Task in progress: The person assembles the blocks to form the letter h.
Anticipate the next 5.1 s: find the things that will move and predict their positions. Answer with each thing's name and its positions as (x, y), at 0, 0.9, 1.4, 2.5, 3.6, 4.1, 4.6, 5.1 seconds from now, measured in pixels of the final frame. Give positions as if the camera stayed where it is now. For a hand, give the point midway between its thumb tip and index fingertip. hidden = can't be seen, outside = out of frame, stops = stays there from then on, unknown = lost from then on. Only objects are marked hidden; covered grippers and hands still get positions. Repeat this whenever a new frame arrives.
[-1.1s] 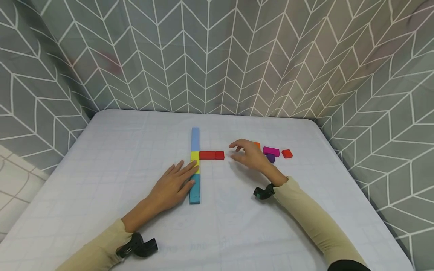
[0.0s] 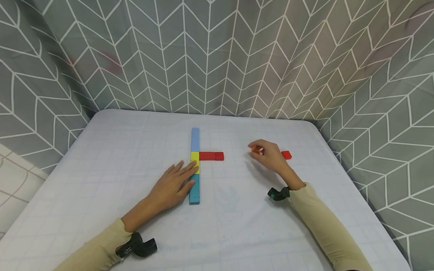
right hand: (249, 151) (261, 148) (269, 149) (284, 155) (284, 156) (285, 154) stops

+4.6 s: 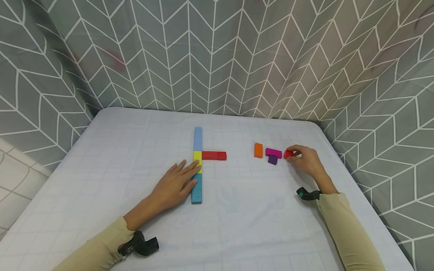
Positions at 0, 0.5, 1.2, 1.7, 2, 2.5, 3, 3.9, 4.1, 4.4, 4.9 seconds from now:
small bright red block: (288, 154) (288, 151) (278, 149) (267, 147) (261, 148) (248, 148) (238, 152) (232, 155) stops
right hand: (289, 155) (288, 152) (277, 149) (267, 148) (260, 148) (247, 150) (237, 153) (230, 157) (229, 157) (229, 157) (235, 154)

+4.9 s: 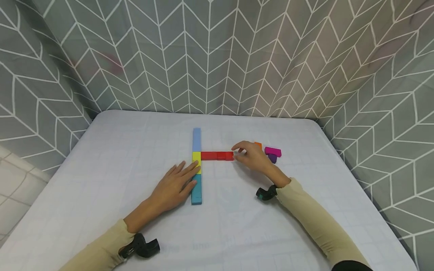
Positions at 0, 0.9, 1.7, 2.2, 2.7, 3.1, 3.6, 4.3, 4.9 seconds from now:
small purple block: (273, 158) hidden (267, 161) (266, 162) (264, 160) (258, 159) (250, 159) (240, 160) (233, 162)
right hand: (233, 154) (265, 154) (270, 163) (268, 165) (265, 162) (259, 161) (251, 162) (240, 162) (233, 164)

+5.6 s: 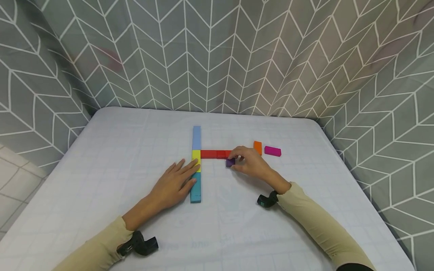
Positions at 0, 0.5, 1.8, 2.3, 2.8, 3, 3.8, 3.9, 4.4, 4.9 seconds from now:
right hand: (229, 164) (229, 164) (229, 164) (229, 163) (229, 164) (229, 163) (228, 163) (228, 162) (243, 153) (256, 151)

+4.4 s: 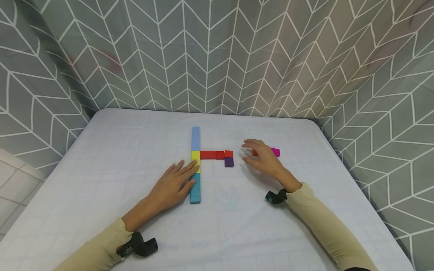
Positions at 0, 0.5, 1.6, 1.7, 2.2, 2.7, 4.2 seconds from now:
orange block: (255, 153) (257, 149) (257, 149) (257, 149) (253, 150) (247, 155) (238, 165)
right hand: (242, 153) (255, 151) (257, 152) (257, 152) (253, 153) (248, 158) (238, 169)

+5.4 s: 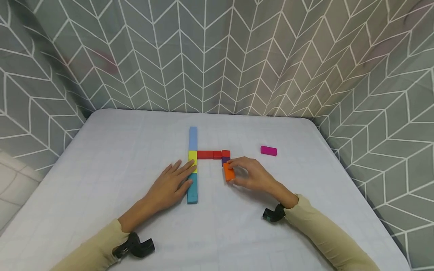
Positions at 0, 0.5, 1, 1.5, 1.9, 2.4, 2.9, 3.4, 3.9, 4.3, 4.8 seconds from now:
magenta block: (269, 151) (269, 151) (269, 151) (269, 151) (269, 151) (268, 150) (267, 150) (262, 153) (259, 153) (253, 156) (246, 160)
right hand: (228, 176) (229, 177) (228, 180) (229, 181) (229, 180) (251, 153) (265, 152) (261, 155) (258, 157) (252, 160) (245, 164)

